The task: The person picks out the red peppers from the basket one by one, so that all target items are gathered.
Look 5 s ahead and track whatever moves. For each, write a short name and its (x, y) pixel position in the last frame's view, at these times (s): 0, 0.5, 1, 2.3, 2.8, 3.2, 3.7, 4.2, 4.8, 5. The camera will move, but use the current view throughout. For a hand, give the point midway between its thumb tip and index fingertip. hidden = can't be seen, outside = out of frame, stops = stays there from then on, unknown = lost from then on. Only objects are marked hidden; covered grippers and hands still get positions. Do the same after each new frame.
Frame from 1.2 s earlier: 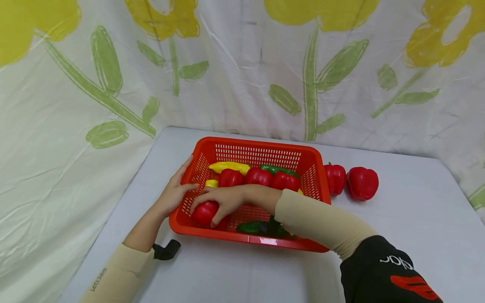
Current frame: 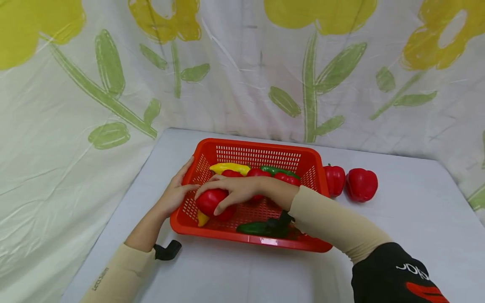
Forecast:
red bell pepper: (215, 204) (229, 203) (245, 199) (285, 194) (301, 190) (320, 192) (349, 199) (356, 207) (345, 214) (343, 218)
right hand: (202, 207) (219, 204) (235, 200) (281, 193) (303, 187) (320, 188) (348, 195) (355, 202) (344, 208) (340, 212)

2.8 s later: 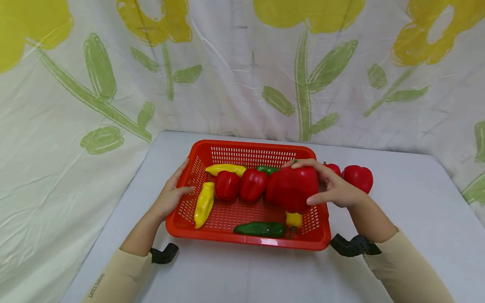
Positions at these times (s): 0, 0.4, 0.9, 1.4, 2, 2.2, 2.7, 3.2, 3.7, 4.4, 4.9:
red bell pepper: (295, 189) (311, 189) (342, 195) (349, 202) (340, 209) (337, 213) (336, 214) (336, 212) (337, 213) stops
right hand: (297, 185) (314, 186) (342, 193) (350, 199) (339, 206) (336, 209) (333, 211) (336, 210) (337, 207) (346, 190) (338, 173)

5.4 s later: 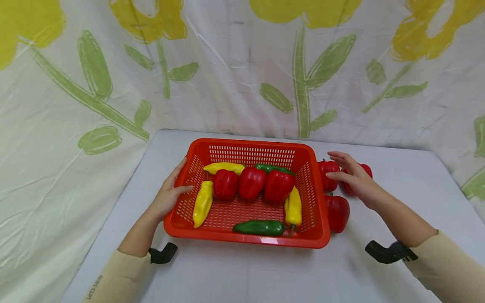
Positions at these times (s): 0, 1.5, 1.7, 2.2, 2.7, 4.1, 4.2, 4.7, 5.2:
red bell pepper: (278, 186) (278, 186) (278, 186) (278, 187) (278, 186) (278, 180) (279, 180) (277, 175) (280, 174)
right hand: (326, 164) (272, 174) (266, 178) (261, 183) (262, 187) (264, 176) (264, 176) (263, 171) (266, 168)

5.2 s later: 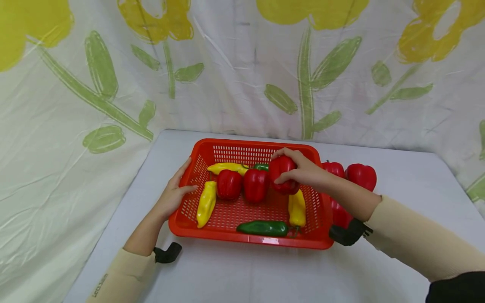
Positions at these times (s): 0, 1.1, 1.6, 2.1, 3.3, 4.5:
red bell pepper: (284, 175) (306, 184) (317, 198) (338, 209) (378, 218) (377, 219)
right hand: (271, 169) (295, 179) (308, 193) (331, 203) (376, 213) (375, 212)

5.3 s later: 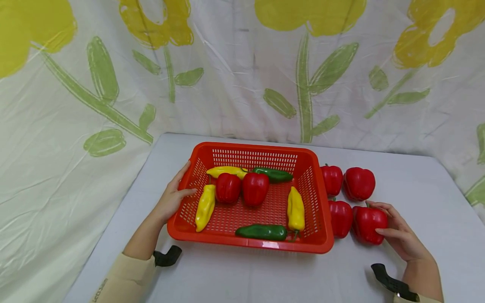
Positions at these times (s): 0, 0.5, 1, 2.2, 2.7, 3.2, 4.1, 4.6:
right hand: (370, 216) (373, 213) (381, 205) (350, 179) (336, 173) (323, 166) (298, 159) (276, 162)

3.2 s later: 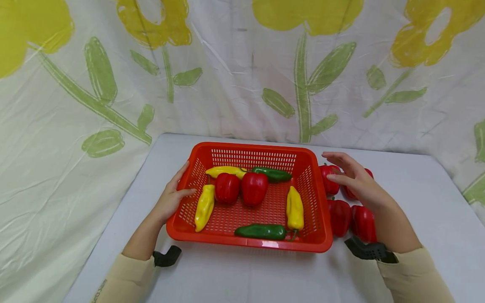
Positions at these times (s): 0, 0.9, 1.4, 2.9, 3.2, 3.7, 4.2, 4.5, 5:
right hand: (322, 165) (296, 158) (275, 162) (236, 185) (236, 187) (234, 189) (234, 188) (237, 188) (239, 184)

